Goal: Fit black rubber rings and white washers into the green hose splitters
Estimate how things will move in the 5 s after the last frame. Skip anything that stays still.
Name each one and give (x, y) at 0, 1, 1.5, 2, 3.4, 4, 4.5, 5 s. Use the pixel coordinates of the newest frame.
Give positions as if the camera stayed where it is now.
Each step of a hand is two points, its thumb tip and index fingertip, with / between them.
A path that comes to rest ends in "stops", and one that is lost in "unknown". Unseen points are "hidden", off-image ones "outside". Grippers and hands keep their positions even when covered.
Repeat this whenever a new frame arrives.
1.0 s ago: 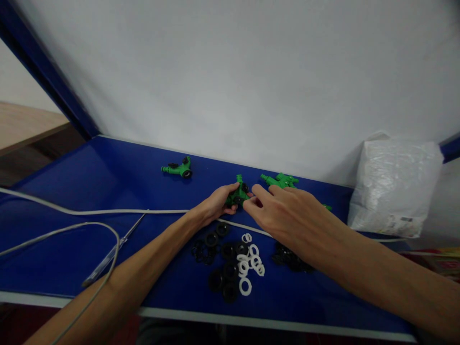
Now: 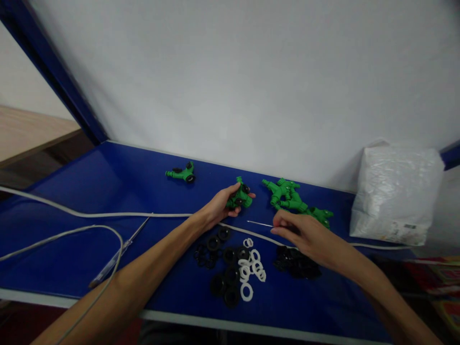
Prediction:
green Y-shaped hose splitter: (240, 196) (235, 192) (238, 192) (236, 191) (261, 205) (275, 196) (262, 196) (271, 201)
small black rubber ring: hidden hidden hidden hidden hidden (260, 180) (252, 181) (262, 194)
left hand: (242, 185)/(251, 193) (238, 178)/(245, 185) (238, 177)/(245, 183) (239, 177)/(245, 183) (208, 238)/(202, 239) (259, 179)/(259, 178) (253, 178)/(253, 179) (262, 194)/(262, 192)
right hand: (273, 228)/(277, 235) (266, 221)/(264, 227) unknown

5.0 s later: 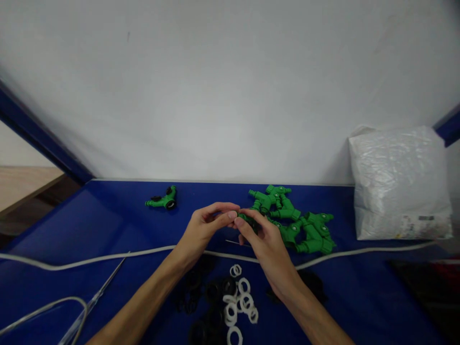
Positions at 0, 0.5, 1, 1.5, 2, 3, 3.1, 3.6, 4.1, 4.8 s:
green Y-shaped hose splitter: (248, 221) (246, 226) (249, 225) (247, 231) (246, 231) (242, 231) (242, 231) (244, 231) (242, 233) (238, 241)
small black rubber ring: (238, 214) (236, 216) (238, 215) (238, 217) (238, 220) (234, 226) (234, 227) (237, 225) (235, 227) (230, 237)
left hand: (236, 215)/(239, 211) (229, 206)/(240, 214) (236, 216)/(237, 218) (237, 218)/(239, 221) (234, 221)/(239, 221) (233, 219)/(238, 229) (233, 218)/(237, 228) (227, 207)/(233, 212) (192, 276)/(191, 281) (193, 292)/(196, 287)
right hand: (235, 219)/(233, 216) (239, 217)/(234, 219) (238, 220)/(234, 223) (239, 218)/(233, 220) (241, 218)/(233, 222) (239, 222)/(233, 224) (238, 222)/(233, 225) (243, 217)/(239, 219) (241, 222)/(243, 199) (234, 230)/(232, 208)

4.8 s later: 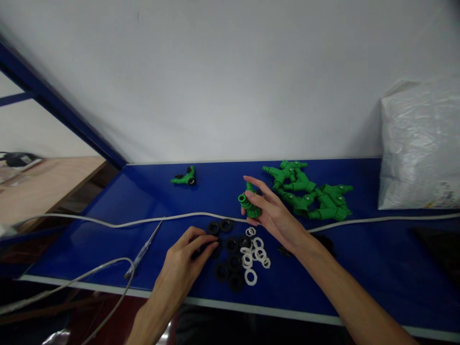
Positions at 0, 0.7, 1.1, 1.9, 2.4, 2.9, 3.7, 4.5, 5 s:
green Y-shaped hose splitter: (250, 203) (250, 204) (242, 208) (243, 208) (246, 213) (250, 210) (250, 213) (250, 214) (254, 215)
small black rubber ring: hidden (210, 223) (235, 179) (246, 184) (250, 185) (250, 184) (250, 187) stops
left hand: (214, 243)/(217, 241) (209, 218)/(209, 225) (232, 178)/(233, 178) (246, 181)/(246, 183) (249, 183)/(251, 186) (246, 180)/(249, 189) (248, 185)/(248, 191) (249, 185)/(244, 194) (250, 185)/(245, 196)
right hand: (246, 192)/(244, 178) (252, 193)/(246, 176) (243, 193)/(239, 188) (247, 186)/(242, 192) (249, 188)/(244, 203) (251, 186)/(242, 197) (248, 188)/(247, 204) (251, 188)/(248, 206) (253, 187)/(246, 205)

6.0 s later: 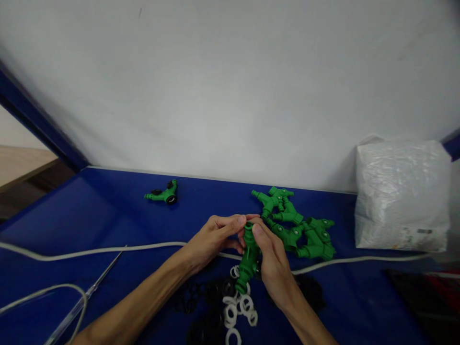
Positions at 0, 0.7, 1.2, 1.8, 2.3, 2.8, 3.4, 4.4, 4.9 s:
green Y-shaped hose splitter: (248, 259) (245, 254) (243, 254) (246, 231) (241, 224) (239, 218) (225, 211) (226, 212) (236, 214)
white washer: hidden hidden hidden hidden hidden hidden (245, 307) (239, 220) (239, 221)
left hand: (246, 219)/(245, 246) (246, 215)/(248, 237) (245, 215)/(252, 225) (239, 206)/(247, 206) (245, 220)/(250, 207) (243, 218)/(244, 208) (224, 198)/(235, 209) (227, 199)/(234, 208) (238, 207)/(239, 203)
right hand: (254, 224)/(236, 230) (251, 222)/(235, 228) (247, 223)/(232, 228) (256, 213)/(244, 214) (247, 220)/(249, 211) (254, 216)/(241, 209) (247, 316)/(240, 294) (239, 218)/(242, 221) (241, 216)/(246, 216)

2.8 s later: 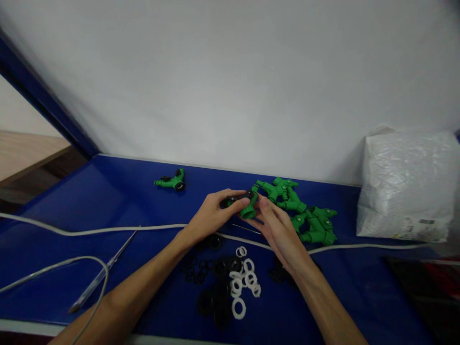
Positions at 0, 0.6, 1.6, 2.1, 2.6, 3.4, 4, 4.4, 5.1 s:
green Y-shaped hose splitter: (245, 202) (232, 196) (233, 196) (242, 199) (243, 200) (244, 199) (244, 198) (243, 198) (244, 193)
white washer: hidden (249, 280) (247, 202) (246, 204) (244, 203) (245, 203) (245, 202) (245, 203) (243, 198)
left hand: (250, 202)/(250, 194) (231, 183)/(241, 195) (235, 184)/(240, 194) (244, 192)/(245, 190) (242, 191)/(244, 189) (243, 204)/(245, 197) (243, 204)/(247, 200) (241, 205)/(244, 201) (241, 201)/(245, 193)
right hand: (260, 199)/(247, 194) (252, 287)/(245, 269) (247, 200)/(249, 203) (248, 198)/(252, 200) (247, 197)/(246, 189) (246, 201)/(246, 186) (246, 202)/(245, 190) (244, 204)/(241, 196) (246, 204)/(243, 188)

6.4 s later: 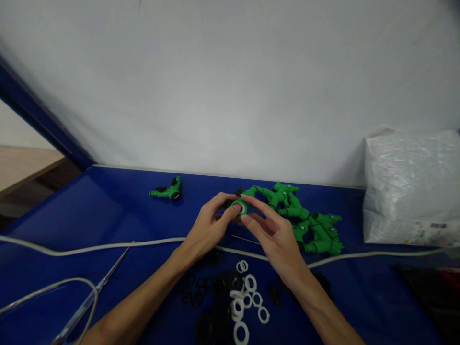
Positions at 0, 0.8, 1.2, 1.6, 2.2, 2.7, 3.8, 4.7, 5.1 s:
green Y-shaped hose splitter: (241, 202) (248, 200) (252, 201) (250, 203) (247, 203) (247, 205) (245, 205) (240, 204) (240, 203)
white washer: (240, 208) (248, 204) (253, 206) (259, 211) (254, 212) (252, 215) hidden hidden (240, 211)
right hand: (243, 216)/(241, 197) (254, 206)/(253, 191) (255, 208)/(256, 193) (255, 207)/(249, 201) (251, 210)/(246, 200) (250, 215)/(246, 203) (250, 212)/(244, 204) (244, 218)/(239, 200) (245, 218)/(239, 200)

